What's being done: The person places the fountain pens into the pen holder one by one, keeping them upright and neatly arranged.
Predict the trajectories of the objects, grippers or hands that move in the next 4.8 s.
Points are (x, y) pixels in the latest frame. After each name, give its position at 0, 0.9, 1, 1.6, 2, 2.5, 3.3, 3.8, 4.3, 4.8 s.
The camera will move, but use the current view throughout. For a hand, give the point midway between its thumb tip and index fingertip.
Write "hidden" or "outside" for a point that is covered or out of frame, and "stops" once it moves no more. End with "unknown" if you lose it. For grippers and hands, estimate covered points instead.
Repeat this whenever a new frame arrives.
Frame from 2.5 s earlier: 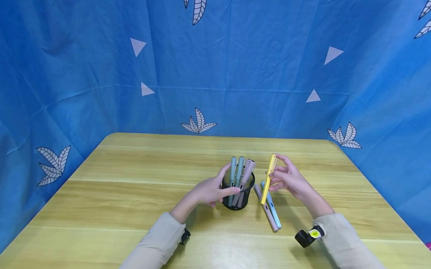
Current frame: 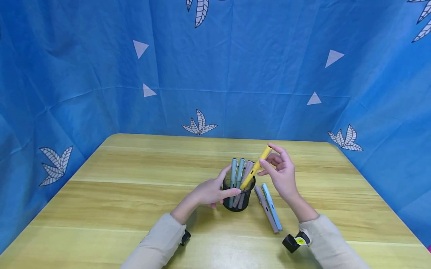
yellow fountain pen: (255, 169) (252, 173) (251, 176) (251, 180) (251, 182) (249, 185) stops
right hand: (264, 152) (258, 156) (258, 157) (259, 163) (260, 165) (258, 170) (266, 172) (267, 177) (269, 182) (269, 186)

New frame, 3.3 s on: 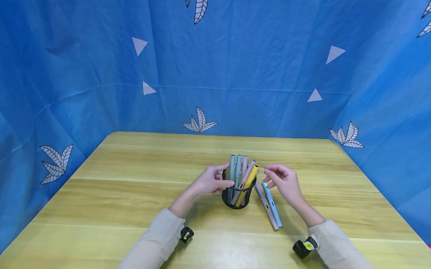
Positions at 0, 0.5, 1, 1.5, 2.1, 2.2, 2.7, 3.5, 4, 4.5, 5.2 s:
right hand: (266, 170) (267, 175) (269, 180) (269, 184) (268, 187) (268, 188) (266, 189) (267, 189) (268, 190) (270, 188) (271, 180)

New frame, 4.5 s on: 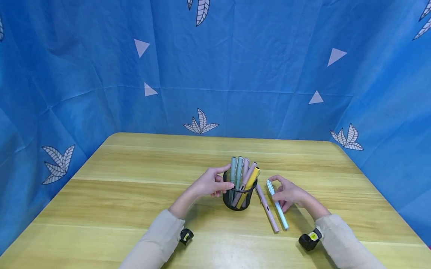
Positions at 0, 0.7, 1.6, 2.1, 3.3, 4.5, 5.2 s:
light blue fountain pen: (277, 205) (277, 199) (274, 188) (271, 184) (269, 174) (267, 165) (262, 166)
right hand: (271, 189) (272, 182) (274, 172) (274, 169) (275, 159) (276, 151) (273, 152)

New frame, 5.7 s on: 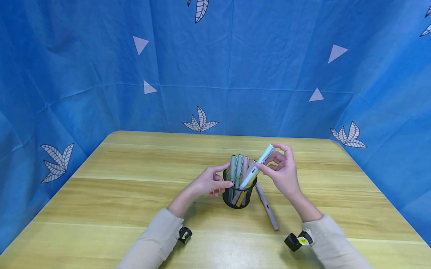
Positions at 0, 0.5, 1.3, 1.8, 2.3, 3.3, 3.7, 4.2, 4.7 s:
light blue fountain pen: (256, 167) (250, 169) (245, 175) (243, 177) stops
right hand: (266, 155) (259, 158) (251, 164) (247, 166) (244, 169) (253, 163) (260, 162) (266, 163) (268, 165)

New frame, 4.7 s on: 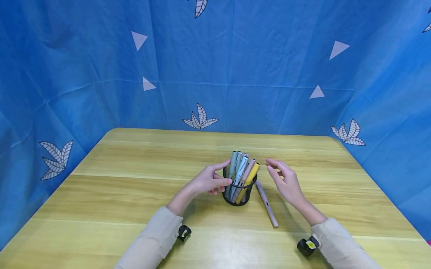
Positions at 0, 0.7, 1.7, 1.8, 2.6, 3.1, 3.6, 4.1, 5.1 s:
right hand: (268, 163) (266, 171) (262, 183) (262, 183) (261, 186) stops

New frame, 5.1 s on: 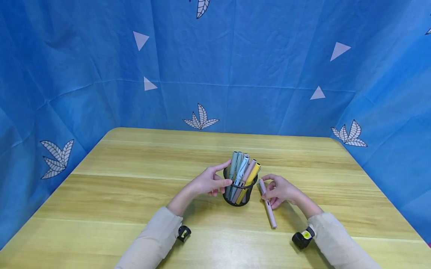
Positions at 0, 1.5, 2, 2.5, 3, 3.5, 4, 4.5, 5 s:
pale pink fountain pen: (268, 204) (268, 191) (268, 184) (271, 179) (270, 174) (266, 171) (264, 167) (265, 161) (262, 160)
right hand: (263, 188) (266, 171) (268, 168) (269, 162) (270, 158) (269, 152) (270, 151) (275, 147) (272, 148)

